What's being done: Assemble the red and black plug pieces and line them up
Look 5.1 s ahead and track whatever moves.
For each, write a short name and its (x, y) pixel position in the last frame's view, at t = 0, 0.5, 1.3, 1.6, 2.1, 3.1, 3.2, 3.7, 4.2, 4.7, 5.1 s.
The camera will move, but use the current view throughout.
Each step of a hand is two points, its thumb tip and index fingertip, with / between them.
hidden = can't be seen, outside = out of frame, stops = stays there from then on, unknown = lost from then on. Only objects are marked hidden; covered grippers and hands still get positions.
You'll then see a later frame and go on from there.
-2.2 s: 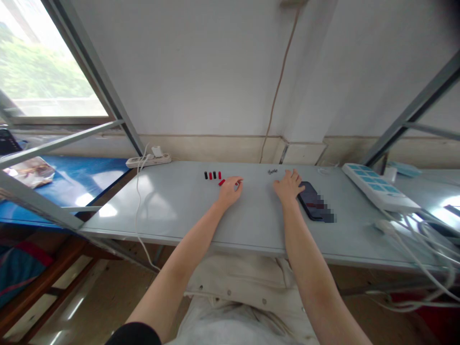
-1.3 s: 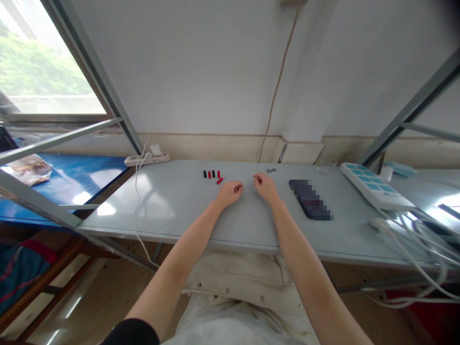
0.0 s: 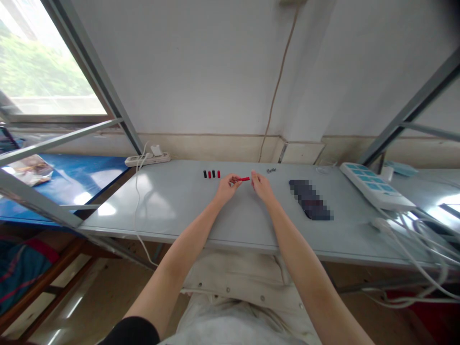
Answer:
red plug piece: (244, 179) (243, 177) (239, 183) (239, 183) (250, 171) stops
red plug piece: (218, 173) (218, 173) (218, 173) (218, 173) (218, 173) (218, 173) (218, 173) (218, 173) (218, 173) (229, 175) (239, 177)
left hand: (241, 182)/(240, 180) (241, 179)/(240, 178) (239, 177)/(238, 180) (240, 178)/(239, 181) (238, 182)/(238, 182) (240, 186)/(241, 188) (241, 186)/(242, 188) (239, 186)/(240, 183) (228, 181)/(225, 170) (222, 176)/(222, 171) (238, 177)/(238, 176)
right hand: (253, 172)/(253, 185) (249, 173)/(250, 185) (242, 181)/(242, 182) (240, 184)/(240, 185) (248, 175)/(250, 177) (248, 173)/(249, 173) (250, 173)/(250, 173) (251, 175)/(250, 174) (251, 176)/(254, 171) (239, 183)/(238, 184) (246, 173)/(245, 184)

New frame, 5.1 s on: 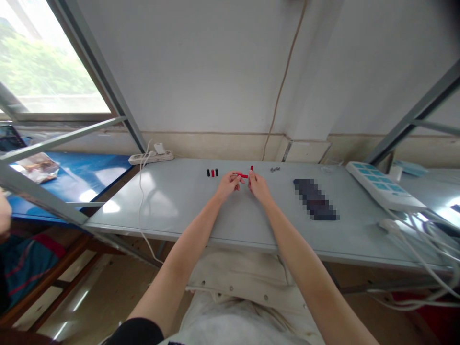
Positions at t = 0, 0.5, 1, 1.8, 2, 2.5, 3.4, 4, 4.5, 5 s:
red plug piece: (244, 175) (236, 172) (236, 170) (240, 174) (245, 174) (251, 169) stops
black plug piece: (217, 172) (217, 172) (217, 172) (217, 172) (217, 172) (217, 172) (217, 172) (217, 172) (229, 173) (244, 173)
left hand: (242, 175)/(243, 175) (233, 168)/(234, 174) (240, 174)/(239, 175) (243, 178)/(242, 179) (248, 179)/(247, 179) (252, 172)/(251, 172) (252, 174)/(250, 172) (226, 177)/(218, 163) (222, 175)/(219, 168) (241, 172)/(242, 169)
right hand: (251, 171)/(249, 183) (242, 177)/(244, 178) (243, 180)/(243, 178) (257, 176)/(257, 176) (256, 175)/(257, 175) (256, 175)/(257, 175) (256, 175)/(257, 175) (251, 175)/(252, 176) (247, 179)/(248, 181) (251, 168)/(249, 179)

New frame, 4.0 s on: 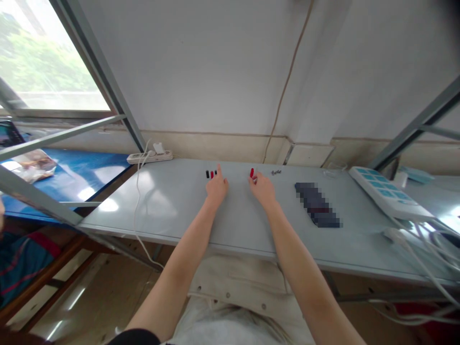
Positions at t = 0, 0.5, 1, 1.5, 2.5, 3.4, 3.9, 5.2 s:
black plug piece: (216, 172) (228, 174) (244, 176) (242, 173) (238, 171) (236, 171) (251, 177) (252, 175)
left hand: (225, 180)/(218, 165) (221, 177)/(219, 170) (241, 175)/(242, 172) (243, 176)/(244, 180) (240, 173)/(242, 174) (240, 175)/(237, 174) (254, 181)/(252, 180) (253, 179)/(251, 177)
right hand: (250, 178)/(252, 179) (247, 182)/(247, 184) (251, 172)/(248, 182) (250, 172)/(247, 181) (246, 177)/(244, 177) (256, 181)/(255, 180) (260, 182)/(260, 181) (256, 180)/(257, 180)

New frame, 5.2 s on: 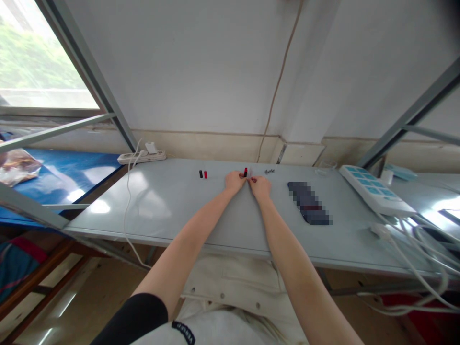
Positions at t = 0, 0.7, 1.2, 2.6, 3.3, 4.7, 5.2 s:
red plug piece: (206, 174) (206, 174) hidden (231, 173) (230, 173) (245, 179) (245, 179)
left hand: (247, 178)/(244, 177) (228, 180)/(225, 170) (211, 179)/(204, 169) (226, 171)/(227, 174) (234, 174)/(233, 174) (235, 178)/(235, 171) (205, 174)/(195, 169)
right hand: (250, 179)/(250, 180) (250, 180)/(254, 178) (240, 183)/(240, 183) (237, 175)/(237, 178) (253, 185)/(253, 184) (249, 182)/(254, 180) (237, 180)/(237, 178)

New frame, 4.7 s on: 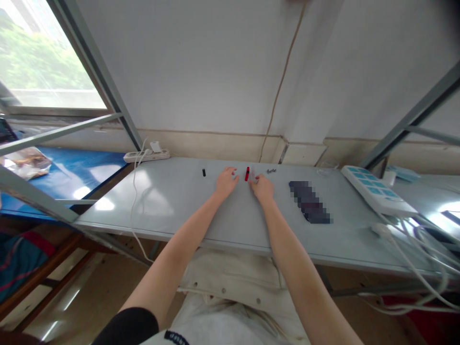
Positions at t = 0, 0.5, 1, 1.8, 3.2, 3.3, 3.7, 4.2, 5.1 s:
black plug piece: (204, 172) (204, 172) (206, 168) (233, 172) (231, 171) (230, 170) (243, 175) (244, 181) (240, 173)
left hand: (237, 176)/(237, 170) (208, 172)/(198, 168) (209, 168)/(209, 167) (232, 174)/(234, 174) (227, 168)/(227, 170) (226, 167)/(225, 168) (246, 177)/(243, 177) (246, 184)/(244, 181) (236, 173)/(234, 172)
right hand: (251, 181)/(255, 179) (239, 179)/(239, 177) (238, 179)/(238, 177) (241, 172)/(238, 181) (241, 180)/(240, 178) (242, 181)/(241, 179) (255, 185)/(254, 183) (253, 187)/(253, 186) (247, 184)/(249, 183)

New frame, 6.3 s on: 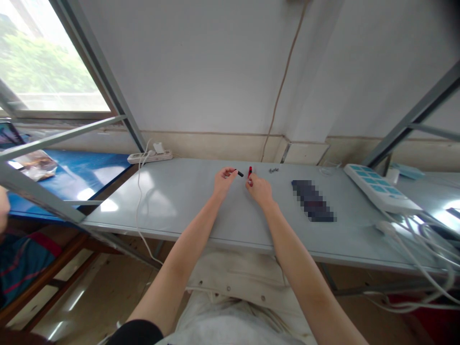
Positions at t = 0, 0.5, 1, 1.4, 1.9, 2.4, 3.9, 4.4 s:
black plug piece: (240, 173) (244, 177) (223, 168) (208, 171) stops
left hand: (238, 172)/(236, 171) (241, 175)/(238, 174) (226, 172)/(224, 172) (209, 175)/(207, 175) (209, 178)/(207, 177) (245, 181)/(244, 168) (244, 179)/(245, 178) (244, 174)/(244, 173)
right hand: (248, 182)/(248, 180) (246, 181)/(247, 180) (247, 180)/(246, 176) (254, 176)/(253, 175) (258, 181)/(258, 180) (257, 183)/(258, 182) (256, 181)/(257, 181) (251, 182)/(251, 182)

